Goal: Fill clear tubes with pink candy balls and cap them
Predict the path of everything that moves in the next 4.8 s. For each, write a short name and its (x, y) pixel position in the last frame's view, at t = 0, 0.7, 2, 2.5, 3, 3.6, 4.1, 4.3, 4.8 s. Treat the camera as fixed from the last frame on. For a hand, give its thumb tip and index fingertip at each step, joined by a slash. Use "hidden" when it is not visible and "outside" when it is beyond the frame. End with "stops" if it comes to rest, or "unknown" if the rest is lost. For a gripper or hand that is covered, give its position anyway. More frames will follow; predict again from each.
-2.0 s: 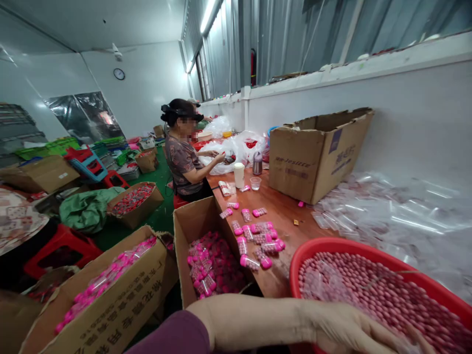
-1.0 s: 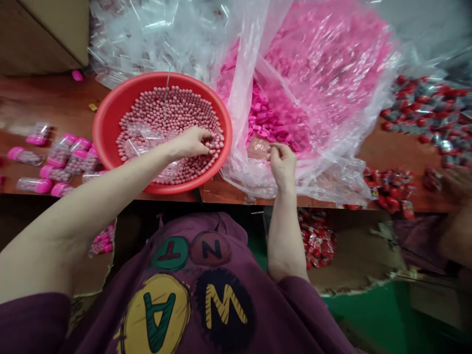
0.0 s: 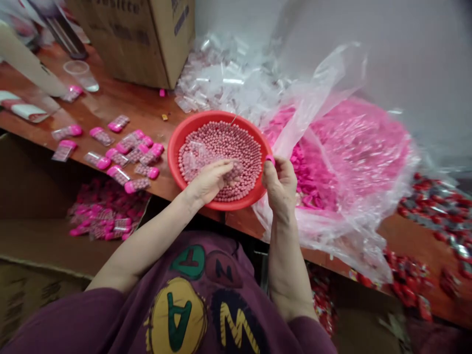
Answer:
clear plastic tube: (233, 172) (234, 175) (232, 178) (231, 180) (229, 180) (168, 162) (176, 177) (196, 174) (212, 179)
pink plastic cap: (270, 179) (239, 166) (237, 171) (234, 173) (232, 172) (170, 151) (180, 161) (202, 165) (214, 173)
left hand: (234, 166)/(239, 163) (236, 175)/(242, 170) (236, 172)/(235, 172) (235, 173)/(233, 174) (232, 176)/(233, 175) (183, 149)/(183, 148) (175, 163)/(183, 155) (200, 171)/(200, 152) (218, 177)/(215, 161)

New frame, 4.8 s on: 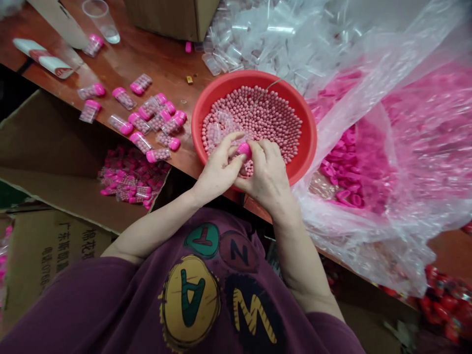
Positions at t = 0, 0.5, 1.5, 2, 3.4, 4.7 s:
clear plastic tube: hidden hidden (216, 132) (229, 127) (273, 148) (258, 151)
clear plastic tube: hidden hidden (238, 152) (257, 158) (239, 168) (239, 168)
right hand: (232, 168)/(238, 142) (227, 168)/(237, 147) (242, 161)/(241, 157) (246, 163)/(246, 146) (344, 193)/(336, 184) (317, 182)/(322, 172)

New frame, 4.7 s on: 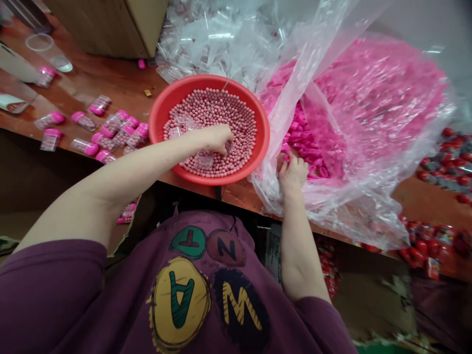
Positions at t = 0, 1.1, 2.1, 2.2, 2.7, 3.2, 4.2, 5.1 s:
pink plastic cap: (286, 157) (266, 129) (218, 136) (218, 139) (220, 139) (224, 141) hidden hidden
clear plastic tube: (204, 161) hidden hidden hidden hidden hidden (205, 154) (238, 156)
left hand: (224, 152)/(227, 147) (228, 145)/(231, 137) (222, 143)/(227, 140) (223, 142)/(224, 141) (225, 143)/(226, 142) (230, 143)/(229, 144) unknown
right hand: (286, 162)/(289, 153) (267, 134)/(268, 122) (226, 143)/(214, 135) (227, 148)/(212, 135) (221, 152)/(219, 129) (215, 158)/(222, 134) (207, 161)/(206, 162) (309, 177)/(301, 177)

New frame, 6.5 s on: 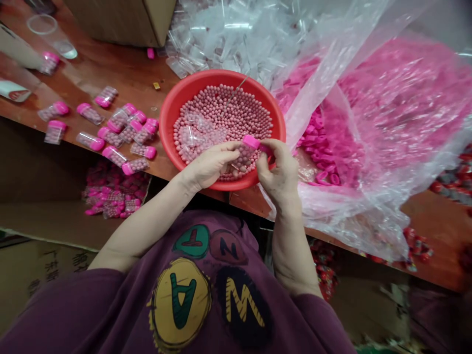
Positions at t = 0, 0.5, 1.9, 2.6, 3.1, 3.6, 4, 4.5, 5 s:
clear plastic tube: (243, 157) (236, 159) (238, 153) (230, 147) (233, 148) (235, 152) (231, 149) hidden hidden
pink plastic cap: (251, 143) (249, 141) (243, 142) (233, 138) (239, 142) (241, 146) (239, 144) hidden hidden
left hand: (245, 153)/(250, 152) (240, 148)/(246, 150) (242, 147)/(246, 145) (239, 138)/(236, 140) (242, 147)/(241, 144) (245, 148)/(243, 144) (241, 148)/(241, 145) (116, 161)/(109, 154) (160, 161)/(162, 151)
right hand: (261, 153)/(253, 140) (252, 148)/(248, 138) (248, 145)/(242, 142) (244, 147)/(244, 128) (230, 162)/(239, 131) (228, 160)/(239, 137) (228, 157)/(234, 135) (192, 156)/(192, 152) (194, 157)/(198, 161)

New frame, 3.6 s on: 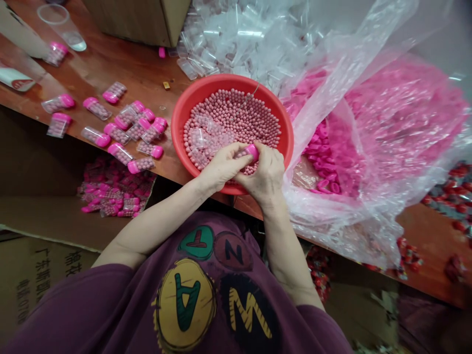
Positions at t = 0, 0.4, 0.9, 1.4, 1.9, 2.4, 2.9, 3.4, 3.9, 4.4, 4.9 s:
clear plastic tube: hidden hidden (211, 157) (211, 156) (243, 161) (247, 153) (248, 138) (260, 152) (257, 159) (249, 162) (250, 165)
pink plastic cap: hidden hidden hidden hidden hidden hidden hidden hidden (314, 170) (257, 147) (258, 146)
filled tube with pink cap: (150, 149) (150, 149) (150, 149) (150, 145) (160, 128) stops
left hand: (257, 154)/(255, 150) (253, 154)/(253, 151) (125, 159)/(118, 151) (168, 162)/(170, 151) (145, 141)/(149, 136) (240, 157)/(251, 147) (245, 139)/(247, 139) (258, 159)/(261, 156) (270, 164)/(261, 161) (263, 165)/(265, 161) (254, 165)/(257, 162)
right hand: (237, 164)/(251, 142) (238, 161)/(246, 140) (202, 158)/(202, 154) (204, 159)/(207, 164) (231, 158)/(227, 150) (254, 151)/(252, 147) (331, 164)/(330, 158) (297, 166)/(292, 157) (317, 169)/(316, 165) (273, 151)/(269, 150) (270, 153)/(267, 148)

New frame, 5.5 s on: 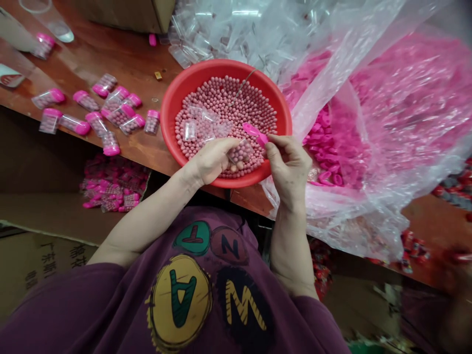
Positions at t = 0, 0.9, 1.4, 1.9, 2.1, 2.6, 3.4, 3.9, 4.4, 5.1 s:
clear plastic tube: (239, 153) (236, 148) (237, 150) (243, 159) (239, 163) (239, 153) (242, 154) (236, 152) hidden hidden
pink plastic cap: (255, 134) (238, 132) (239, 132) (249, 144) (253, 149) (249, 140) (247, 144) (240, 139) hidden hidden
clear plastic tube: hidden hidden hidden hidden hidden hidden hidden hidden (214, 138) (230, 134)
left hand: (244, 141)/(246, 149) (250, 141)/(246, 146) (247, 140)/(247, 145) (255, 154)/(254, 157) (255, 154)/(251, 157) (249, 138)/(245, 147) (249, 143)/(248, 157) (241, 138)/(243, 148) (191, 122)/(198, 107) (231, 137)/(237, 136)
right hand: (266, 140)/(263, 137) (250, 143)/(241, 143) (252, 144)/(245, 143) (262, 140)/(249, 144) (270, 125)/(251, 125) (227, 159)/(250, 126) (233, 158)/(243, 140) (228, 153)/(234, 136) (218, 147)/(212, 132) (237, 135)/(235, 130)

